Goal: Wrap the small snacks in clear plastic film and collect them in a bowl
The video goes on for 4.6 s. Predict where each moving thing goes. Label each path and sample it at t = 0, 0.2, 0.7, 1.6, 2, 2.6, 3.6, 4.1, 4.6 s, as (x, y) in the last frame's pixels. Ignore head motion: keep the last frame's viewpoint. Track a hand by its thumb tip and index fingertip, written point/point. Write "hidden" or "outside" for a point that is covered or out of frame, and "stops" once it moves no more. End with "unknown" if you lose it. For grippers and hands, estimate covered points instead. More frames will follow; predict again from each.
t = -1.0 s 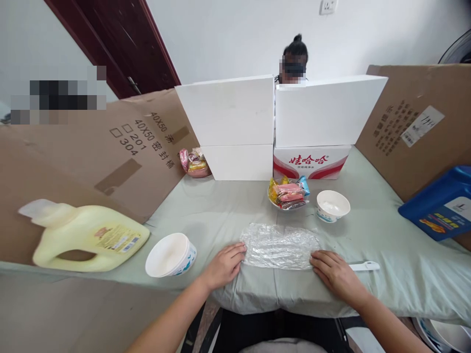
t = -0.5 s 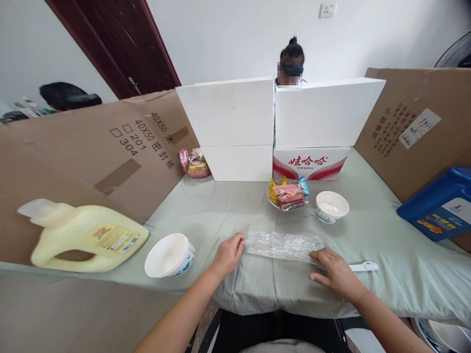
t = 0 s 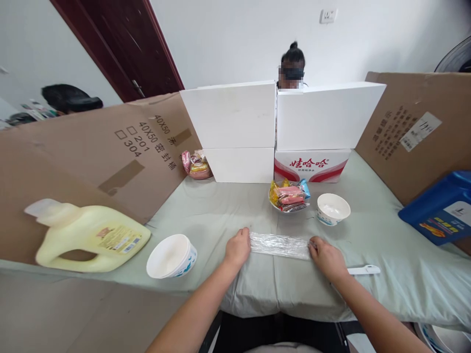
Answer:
clear plastic film: (280, 246) (280, 245) (278, 247) (295, 275) (288, 275) (284, 258) (283, 256) (282, 252) (283, 257)
left hand: (245, 236)/(247, 236) (247, 235)/(247, 234) (276, 251)/(273, 233) (301, 310)/(304, 286) (285, 260)/(287, 245) (270, 247)/(272, 230) (280, 264)/(274, 253) (277, 252)/(275, 255) (279, 272)/(277, 254)
right hand: (312, 243)/(310, 244) (312, 245)/(311, 240) (278, 269)/(279, 240) (325, 306)/(315, 307) (302, 291)/(296, 298) (282, 241)/(278, 234) unknown

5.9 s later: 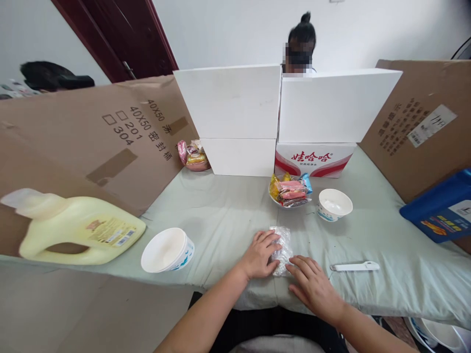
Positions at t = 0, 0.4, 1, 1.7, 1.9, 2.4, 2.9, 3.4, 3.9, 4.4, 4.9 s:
clear plastic film: (281, 251) (283, 246) (276, 238) (270, 238) (271, 234) (317, 225) (338, 200) hidden hidden hidden hidden
small white paper bowl: (335, 204) (335, 204) (335, 204) (335, 204) (335, 204) (335, 204) (338, 201) (367, 170) (362, 159) (362, 159) hidden
clear bowl of colorful snacks: (290, 191) (290, 191) (290, 191) (290, 191) (290, 191) (290, 191) (290, 191) (290, 191) (291, 192) (351, 194) (368, 170)
left hand: (279, 263)/(284, 248) (275, 255)/(282, 245) (276, 250)/(280, 246) (261, 249)/(267, 240) (257, 241)/(261, 234) (263, 239)/(266, 237) (264, 239)/(267, 240) (265, 237)/(268, 241) (264, 239)/(268, 241) (264, 239)/(268, 242) (263, 243)/(268, 242)
right hand: (293, 284)/(286, 270) (288, 259)/(283, 260) (283, 234)/(282, 236) (269, 257)/(267, 234) (267, 261)/(267, 233) (322, 236)/(311, 229) (337, 209)/(334, 209) (361, 178)/(367, 175) (308, 205)/(303, 199) (363, 209)/(360, 206) (365, 182)/(364, 181)

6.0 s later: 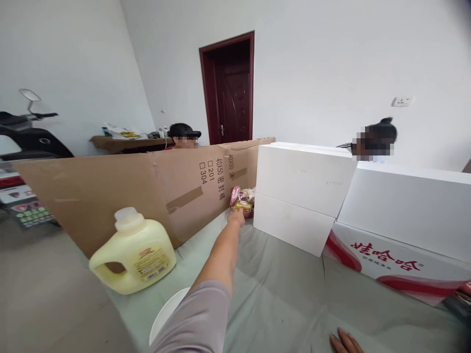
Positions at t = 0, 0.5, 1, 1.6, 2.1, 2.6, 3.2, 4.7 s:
pink plastic bowl: hidden hidden (253, 276) outside outside outside outside (269, 270)
pile of wrapped snacks: hidden hidden (252, 261) outside outside outside outside (264, 299)

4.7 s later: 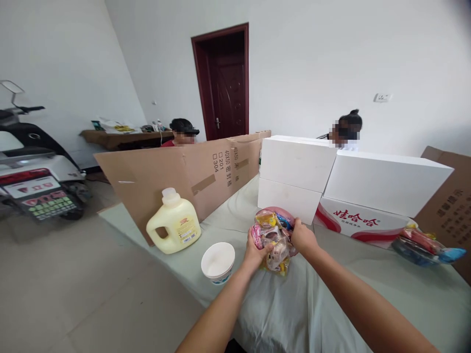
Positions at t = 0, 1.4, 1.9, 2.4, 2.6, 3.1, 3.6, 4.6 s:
pink plastic bowl: (275, 226) (279, 221) (297, 222) (339, 245) (342, 255) stops
pile of wrapped snacks: (274, 241) (262, 245) stops
yellow snack packet: hidden hidden hidden hidden hidden hidden (267, 199) (331, 324)
white utility knife: outside outside outside outside outside outside outside (385, 346)
left hand: (275, 244)/(253, 225) (280, 236)/(270, 218) (280, 234)/(272, 222) (279, 230)/(273, 224) (275, 234)/(271, 225) (266, 218)/(267, 209) (271, 204)/(273, 197) (323, 326)/(324, 306)
right hand: (286, 230)/(294, 224) (290, 240)/(296, 226) (313, 239)/(318, 228) (347, 259)/(343, 263) (353, 269)/(346, 277) (355, 306)/(347, 308) outside/(375, 349) outside/(379, 343)

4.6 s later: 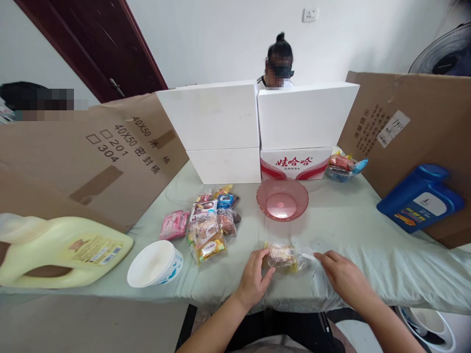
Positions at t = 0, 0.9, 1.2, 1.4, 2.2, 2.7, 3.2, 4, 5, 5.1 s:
yellow snack packet: (282, 257) (283, 256) (282, 257) (283, 258) (278, 204) stops
clear plastic film: (282, 257) (274, 249) (283, 255) (281, 256) (282, 266) (264, 281) (293, 269) (271, 274) stops
large white paper bowl: (155, 265) (155, 265) (155, 265) (155, 265) (155, 265) (117, 260) (337, 205) (329, 199) stops
white utility knife: (313, 258) (352, 266) stops
left hand: (270, 267)/(269, 251) (262, 270)/(272, 265) (263, 256)/(268, 251) (259, 271)/(268, 275) (244, 289)/(254, 278) (136, 270)/(132, 271) (326, 216)/(328, 212) (251, 250)/(255, 238) (237, 266)/(240, 273) (239, 257)/(241, 268)
right hand: (325, 263)/(312, 255) (302, 252)/(292, 243) (302, 254)/(297, 252) (302, 254)/(295, 254) (281, 211)/(278, 200) (281, 267)/(276, 252) (279, 274)/(274, 255) (290, 253)/(288, 238) (315, 298)/(303, 289) (315, 296)/(304, 280)

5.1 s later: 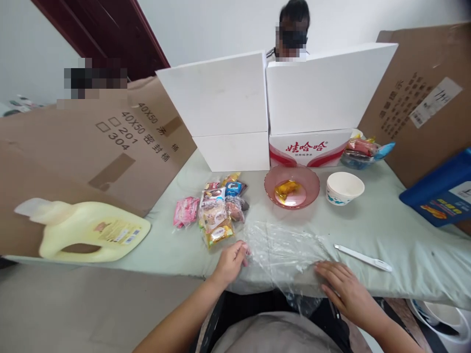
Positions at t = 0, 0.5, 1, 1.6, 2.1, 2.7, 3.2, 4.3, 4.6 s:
clear plastic film: (281, 260) (287, 256) (289, 248) (296, 248) (290, 250) (294, 254) (295, 248) (302, 271) (299, 259)
left hand: (247, 244)/(250, 254) (253, 237)/(252, 246) (253, 235)/(252, 237) (283, 261)/(289, 239) (274, 259)/(275, 234) (256, 275)/(260, 269) (259, 233)/(260, 235) (302, 279)/(303, 266) (300, 309)/(312, 291)
right hand: (324, 286)/(314, 270) (319, 285)/(309, 283) (330, 251)/(330, 243) (335, 244)/(336, 238) (307, 266)/(309, 237) (342, 283)/(334, 279) (331, 250)/(329, 248) (338, 304)/(324, 300) (323, 277)/(314, 277)

